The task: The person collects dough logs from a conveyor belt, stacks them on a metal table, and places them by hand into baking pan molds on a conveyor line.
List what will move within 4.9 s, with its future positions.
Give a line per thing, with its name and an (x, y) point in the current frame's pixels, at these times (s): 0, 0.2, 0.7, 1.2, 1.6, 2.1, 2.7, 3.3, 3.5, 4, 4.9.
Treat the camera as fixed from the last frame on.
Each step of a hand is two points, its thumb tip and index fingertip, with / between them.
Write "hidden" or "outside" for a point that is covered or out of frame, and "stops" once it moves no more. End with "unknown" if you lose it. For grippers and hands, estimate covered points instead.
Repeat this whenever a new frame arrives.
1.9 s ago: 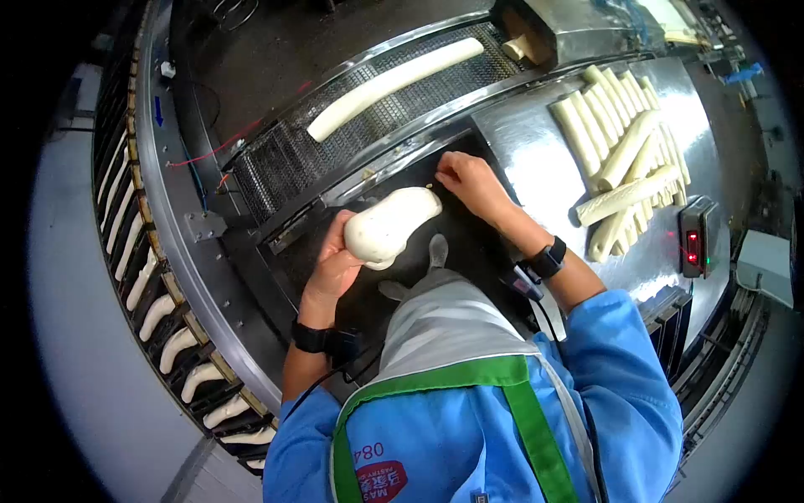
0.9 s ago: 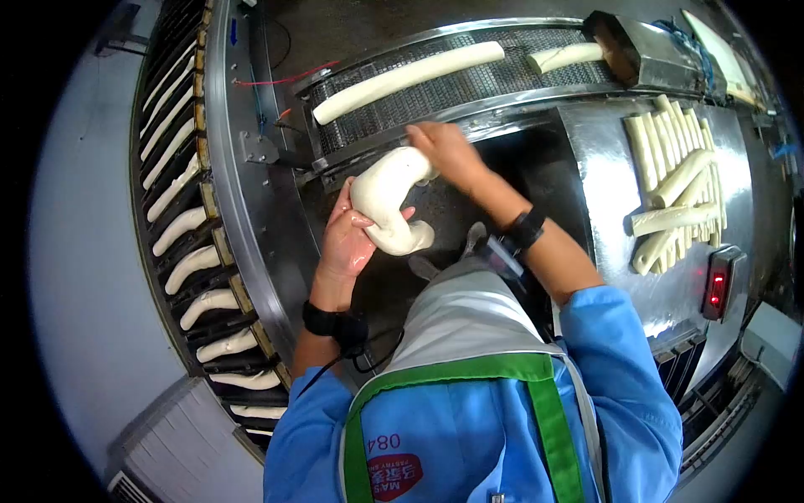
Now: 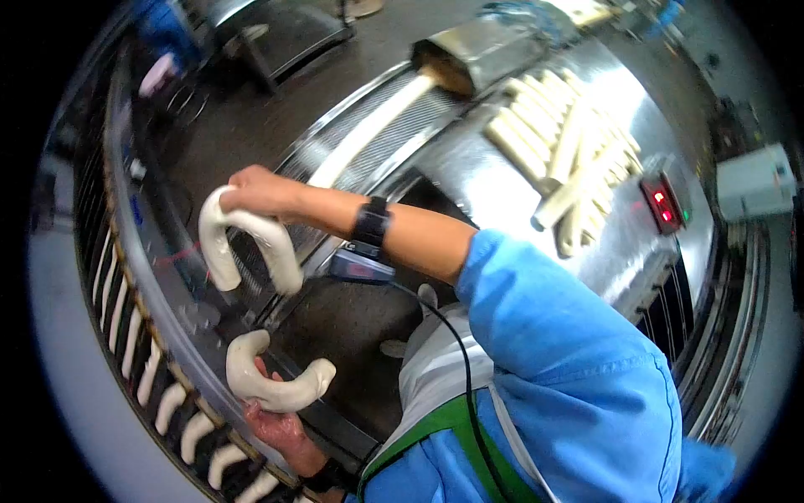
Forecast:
dough log: (261, 384) (272, 335) (526, 125) (530, 144) stops
dough log: (239, 211) (426, 88) (582, 132) stops
dough log: (371, 126) (371, 126) (371, 126) (371, 126) (307, 189) (279, 164) (560, 122) (528, 135) (521, 126) (517, 135) (510, 149)
dough log: hidden hidden (499, 75) (499, 75) (499, 75) (499, 75) (499, 75) (499, 75) (499, 75) (275, 205) (477, 88)
dough log: hidden hidden hidden hidden hidden hidden hidden (416, 97) (416, 97) (416, 97) (584, 56)
left hand: (255, 404)/(242, 367) (273, 358)/(249, 307) (538, 125)/(526, 100) (527, 181)/(539, 150) (313, 192)/(295, 165) (270, 165)/(250, 158) (533, 163)/(545, 133) (510, 159)/(527, 139) (502, 174)/(512, 149) (278, 228)/(259, 213) (487, 78)/(473, 52)
right hand: (228, 211)/(236, 206) (455, 74)/(426, 78) (580, 172)/(589, 157) (545, 115)/(546, 104) (587, 107)/(584, 110) (573, 84)/(575, 92) (580, 92)/(581, 99) (594, 159)/(598, 167) (587, 144)/(585, 149) (413, 187)/(407, 184) (643, 52)/(645, 47)

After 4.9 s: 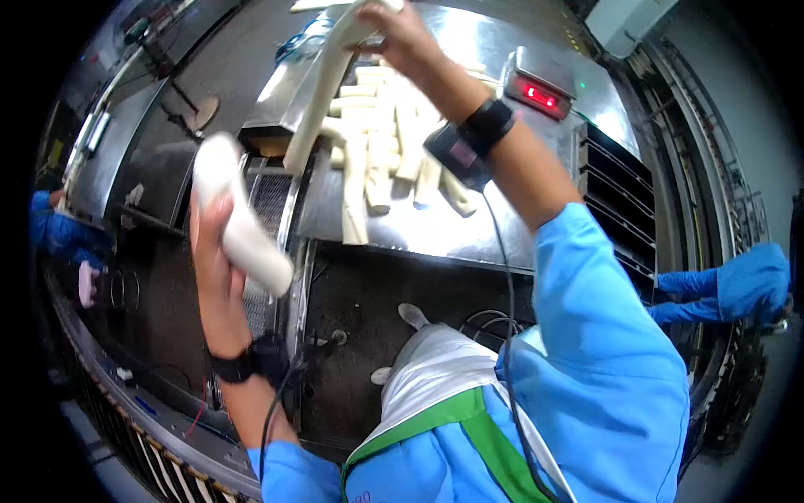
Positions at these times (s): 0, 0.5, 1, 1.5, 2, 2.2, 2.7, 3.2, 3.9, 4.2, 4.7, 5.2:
dough log: (354, 170) (354, 170) (354, 170) (354, 162) (354, 163) (354, 164) (361, 151) (357, 135) (349, 146) stops
dough log: (230, 207) (515, 133) (503, 171) (503, 171) (503, 171) (503, 171) (503, 171) (503, 171) (503, 171) (503, 171) (503, 171) hidden
dough log: (337, 53) (559, 124) (556, 182) (503, 122) (503, 122) (503, 122) (503, 122) (503, 122) (503, 122) (503, 122) (503, 122) hidden
dough log: hidden hidden (271, 141) (271, 141) (271, 141) (271, 141) (271, 141) (271, 141) (233, 290) (228, 320) (203, 313) (180, 372)
dough log: (453, 173) (453, 173) (453, 173) (453, 173) (453, 173) (453, 173) (453, 173) (435, 127) (424, 145) (424, 145) (424, 145) hidden
dough log: (418, 132) (418, 132) (418, 132) (418, 132) (442, 159) (439, 157) (442, 172) (424, 169) (424, 169) (424, 169) (424, 169) hidden
dough log: (439, 147) (439, 147) (439, 147) (444, 139) (459, 103) (463, 99) (463, 99) (463, 99) (463, 99) (463, 99) (463, 99) hidden
left hand: (224, 201)/(221, 171) (528, 141)/(521, 128) (388, 222)/(390, 201) (358, 230)/(340, 203) (360, 202)/(338, 180) (351, 165)/(329, 150) (368, 104)/(372, 89) (360, 152)/(355, 131) (238, 349)/(225, 343) (230, 352)/(227, 346) (205, 320)/(200, 304) (205, 339)/(198, 325)
right hand: (359, 10)/(364, 0) (548, 131)/(552, 108) (549, 164)/(565, 157) (457, 102)/(456, 91) (466, 144)/(470, 139) (452, 148)/(443, 128) (461, 156)/(460, 155) (424, 110)/(430, 112) (374, 84)/(377, 90) (379, 194)/(392, 197) (364, 247)/(369, 244) (303, 226)/(285, 223)

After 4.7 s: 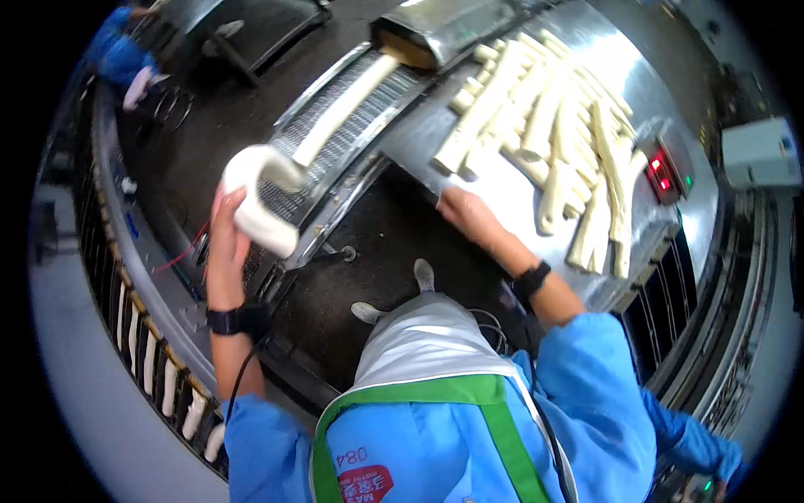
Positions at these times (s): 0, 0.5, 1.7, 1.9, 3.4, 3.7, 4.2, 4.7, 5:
dough log: (505, 116) (505, 116) hidden hidden (375, 28) (164, 35) (119, 246) (132, 236) (131, 240)
dough log: (480, 107) (480, 107) hidden hidden (351, 37) (138, 70) (133, 259) stops
dough log: (245, 189) (188, 241) (119, 293) (123, 291) (162, 342) stops
dough log: (342, 111) (342, 111) (127, 160) (109, 219) (140, 314) (140, 314) (140, 314) (160, 313) (160, 313)
dough log: hidden hidden hidden hidden (179, 140) (105, 250) (146, 283) stops
left hand: (240, 191)/(243, 169) (229, 212)/(229, 190) (122, 271)/(125, 271) (120, 279)/(123, 281) (144, 150)/(156, 136) (84, 262)/(86, 254) (135, 282)/(131, 286) (166, 301)/(161, 304) (163, 307)/(159, 307)
right hand: (442, 206)/(449, 205) (390, 146)/(374, 133) (73, 237)/(78, 229) (79, 259)/(84, 248) (373, 47)/(378, 50) (163, 44)/(171, 39) (127, 239)/(132, 232) (137, 225)/(137, 226) (142, 226)/(138, 234)

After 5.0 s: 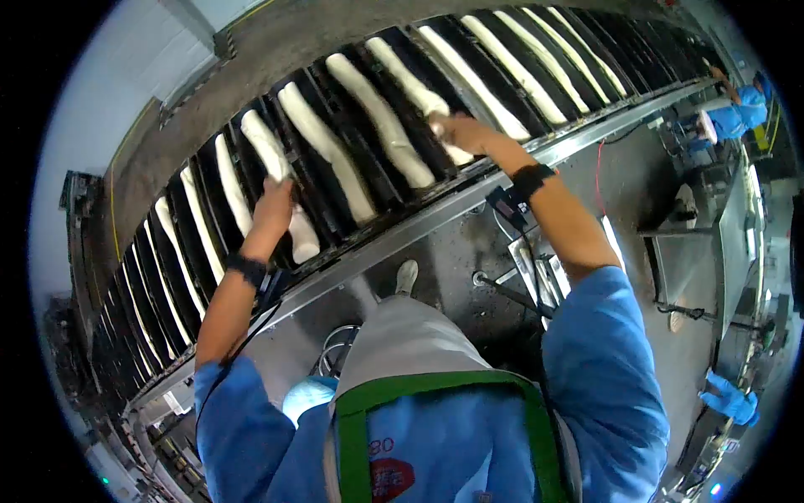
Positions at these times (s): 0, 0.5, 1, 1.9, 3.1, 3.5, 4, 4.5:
dough log: (421, 98) (582, 90) hidden hidden hidden hidden hidden hidden
dough log: hidden hidden (601, 490) (576, 471) (778, 137) (610, 70) (610, 70) (620, 72)
dough log: (280, 180) (390, 117) hidden hidden hidden hidden hidden hidden
dough log: hidden (679, 352) (668, 379) (676, 333) (619, 62) (610, 65) (593, 68) (592, 73)
dough log: hidden hidden hidden (566, 494) (765, 122) (627, 60) stops
dough log: hidden hidden (623, 381) (623, 381) (623, 381) (623, 381) (601, 336) (696, 261)
left hand: (286, 199)/(288, 182) (320, 204)/(313, 189) (643, 327)/(659, 320) (664, 319)/(654, 318) (621, 51)/(606, 45) (598, 50)/(594, 38) (584, 59)/(586, 47) (620, 61)/(615, 61)
right hand: (443, 138)/(429, 120) (604, 230)/(604, 215) (589, 474)/(586, 487) (535, 477)/(540, 487) unknown

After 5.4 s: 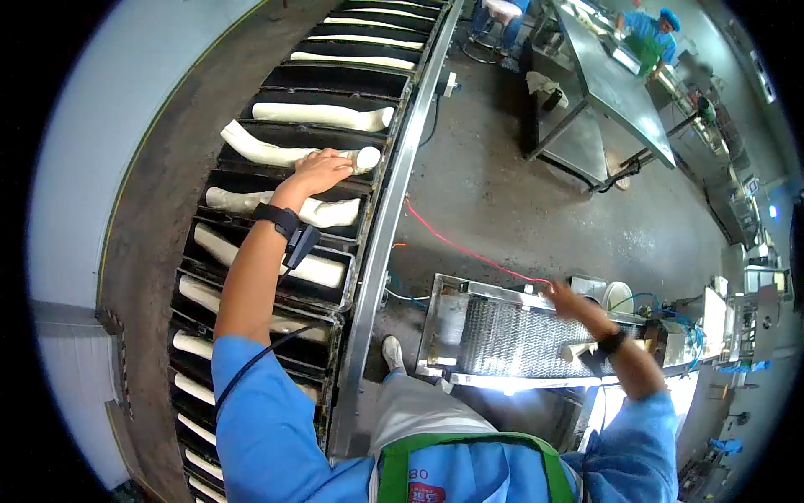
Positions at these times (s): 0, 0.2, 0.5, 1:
dough log: (580, 352) (599, 348) (593, 327) (518, 48)
left hand: (345, 171)/(348, 163) (360, 183)/(365, 180) (284, 144)/(287, 142) (271, 160)/(271, 150)
right hand: (548, 318)/(542, 294) (566, 370)/(563, 344) (585, 335)/(591, 316) (617, 42)/(608, 36)

